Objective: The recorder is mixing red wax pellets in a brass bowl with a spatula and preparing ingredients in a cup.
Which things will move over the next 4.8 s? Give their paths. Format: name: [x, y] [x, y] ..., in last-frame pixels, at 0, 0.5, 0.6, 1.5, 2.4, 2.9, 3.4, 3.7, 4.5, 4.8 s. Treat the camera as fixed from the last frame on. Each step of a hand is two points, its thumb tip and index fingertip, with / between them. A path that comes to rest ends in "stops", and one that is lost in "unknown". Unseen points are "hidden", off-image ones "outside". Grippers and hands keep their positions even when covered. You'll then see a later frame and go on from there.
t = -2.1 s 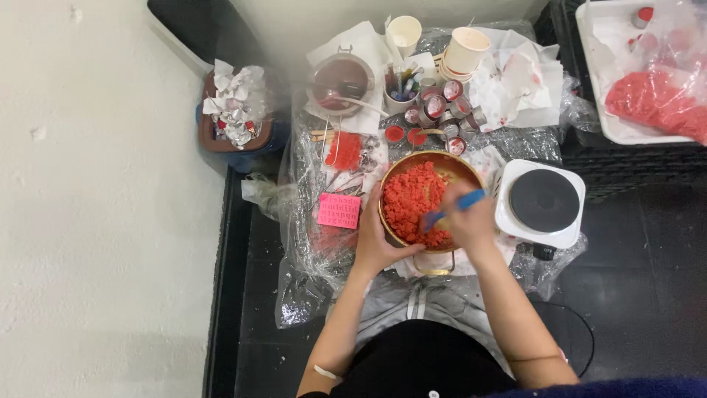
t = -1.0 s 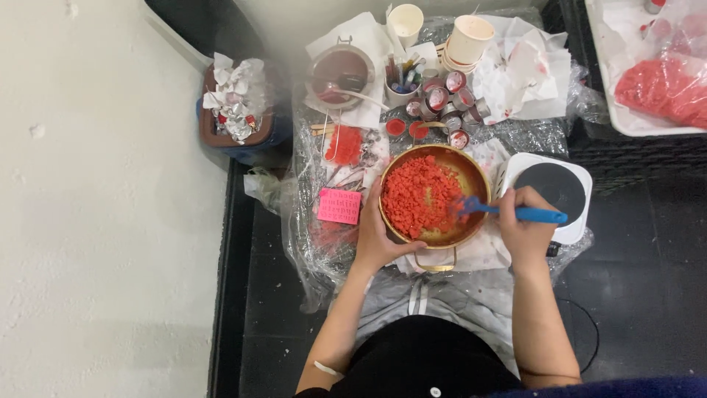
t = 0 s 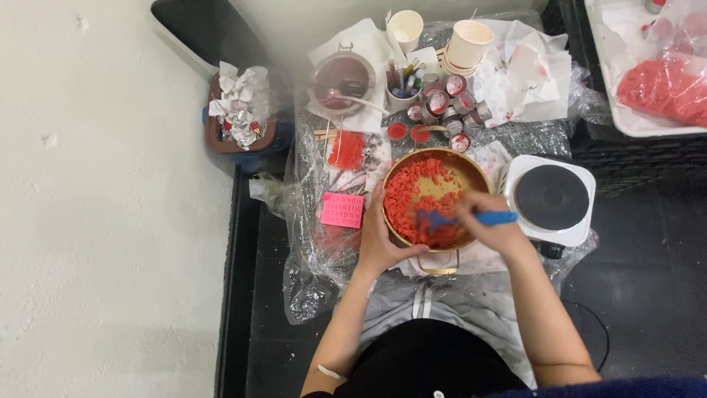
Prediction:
blue silicone spatula: [466, 219] [506, 224] [481, 233] [448, 217] [472, 222] [481, 192] [433, 203] [440, 199] [451, 222] [488, 207]
right hand: [457, 209]/[462, 214] [497, 202]/[493, 216] [469, 216]/[469, 223] [440, 205]/[442, 208] [457, 218]/[464, 217] [467, 174]/[475, 189] [418, 193]/[432, 198] [435, 185]/[437, 189] [445, 206]/[445, 213] [480, 186]/[471, 199]

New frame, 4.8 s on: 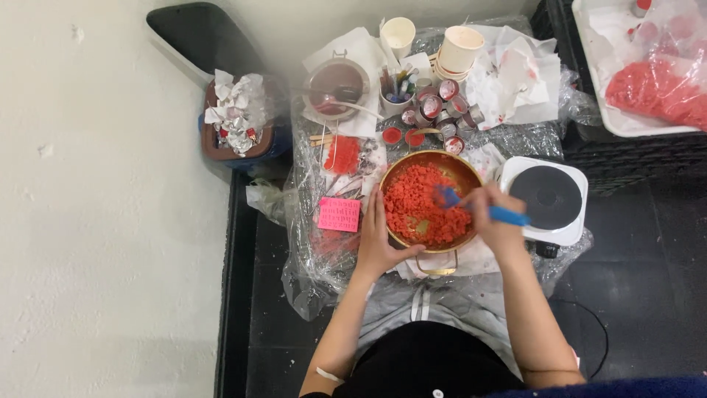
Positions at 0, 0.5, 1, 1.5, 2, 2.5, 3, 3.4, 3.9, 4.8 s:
blue silicone spatula: [482, 208] [470, 220] [472, 237] [439, 215] [457, 222] [445, 229] [466, 202] [453, 206] [429, 215] [521, 219]
right hand: [474, 188]/[465, 201] [468, 205]/[462, 215] [455, 222]/[452, 232] [442, 205]/[441, 206] [455, 212]/[447, 217] [436, 222]/[430, 222] [454, 191]/[444, 200] [444, 196]/[438, 209] [421, 216]/[420, 211] [506, 206]/[494, 215]

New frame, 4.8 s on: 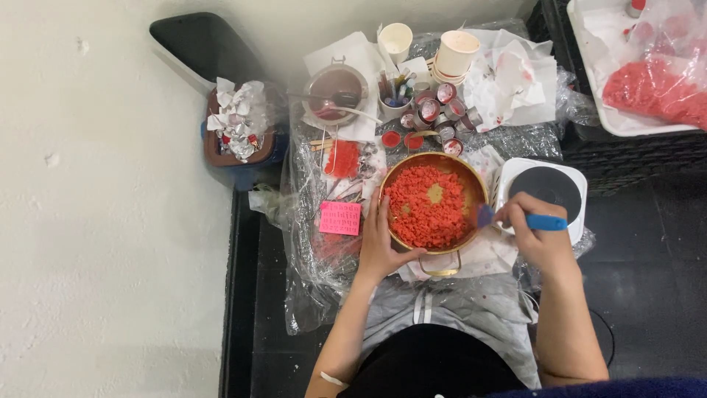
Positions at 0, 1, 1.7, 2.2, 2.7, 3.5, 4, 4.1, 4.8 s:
blue silicone spatula: [520, 220] [453, 199] [446, 198] [440, 203] [462, 192] [476, 229] [508, 208] [506, 205] [463, 192]
right hand: [505, 207]/[494, 217] [442, 190]/[439, 199] [434, 191]/[433, 196] [431, 197]/[434, 200] [447, 185]/[447, 191] [472, 215]/[467, 232] [497, 196]/[485, 213] [497, 187]/[486, 202] [456, 183]/[449, 191]

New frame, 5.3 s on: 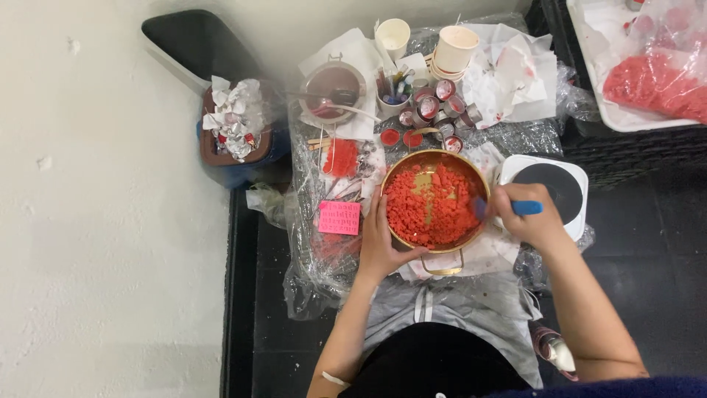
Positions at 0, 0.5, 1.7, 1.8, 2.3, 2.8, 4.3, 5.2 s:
blue silicone spatula: [507, 208] [487, 210] [419, 157] [411, 165] [442, 178] [454, 215] [467, 219] [447, 185]
right hand: [495, 189]/[492, 207] [483, 196]/[473, 208] [406, 162]/[414, 163] [398, 172]/[403, 172] [429, 177]/[429, 182] [453, 207]/[448, 215] [469, 203]/[463, 218] [441, 174]/[437, 184]

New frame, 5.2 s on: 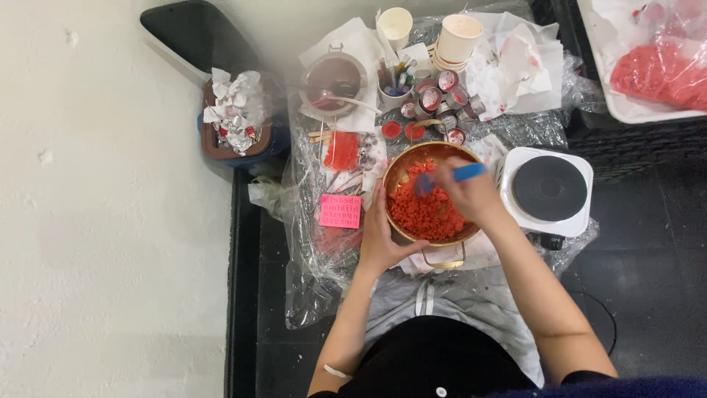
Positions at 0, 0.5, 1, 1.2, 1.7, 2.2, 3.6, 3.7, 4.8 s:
blue silicone spatula: [450, 178] [506, 177] [482, 233] [469, 212] [525, 197] [508, 208] [464, 147] [444, 148] [464, 199]
right hand: [444, 167]/[440, 176] [497, 169]/[488, 181] [465, 222]/[462, 228] [454, 210]/[451, 210] [514, 181]/[502, 196] [503, 193]/[495, 207] [446, 148]/[454, 147] [430, 153]/[435, 153] [455, 188]/[448, 198]

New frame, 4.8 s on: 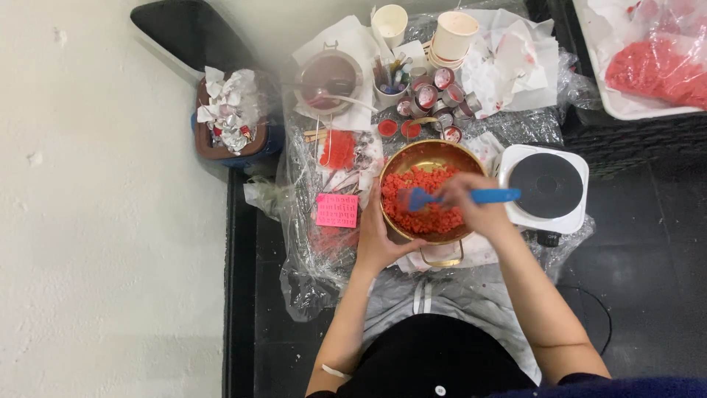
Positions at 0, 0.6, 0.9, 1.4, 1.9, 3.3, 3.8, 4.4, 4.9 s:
blue silicone spatula: [462, 197] [495, 180] [474, 205] [511, 200] [525, 208] [518, 213] [449, 241] [432, 237] [432, 237]
right hand: [453, 186]/[445, 196] [487, 161]/[476, 178] [463, 193]/[458, 203] [508, 183]/[492, 195] [524, 187]/[511, 204] [508, 204]/[507, 205] [455, 247]/[455, 235] [486, 195]/[497, 193] [499, 192]/[494, 185]

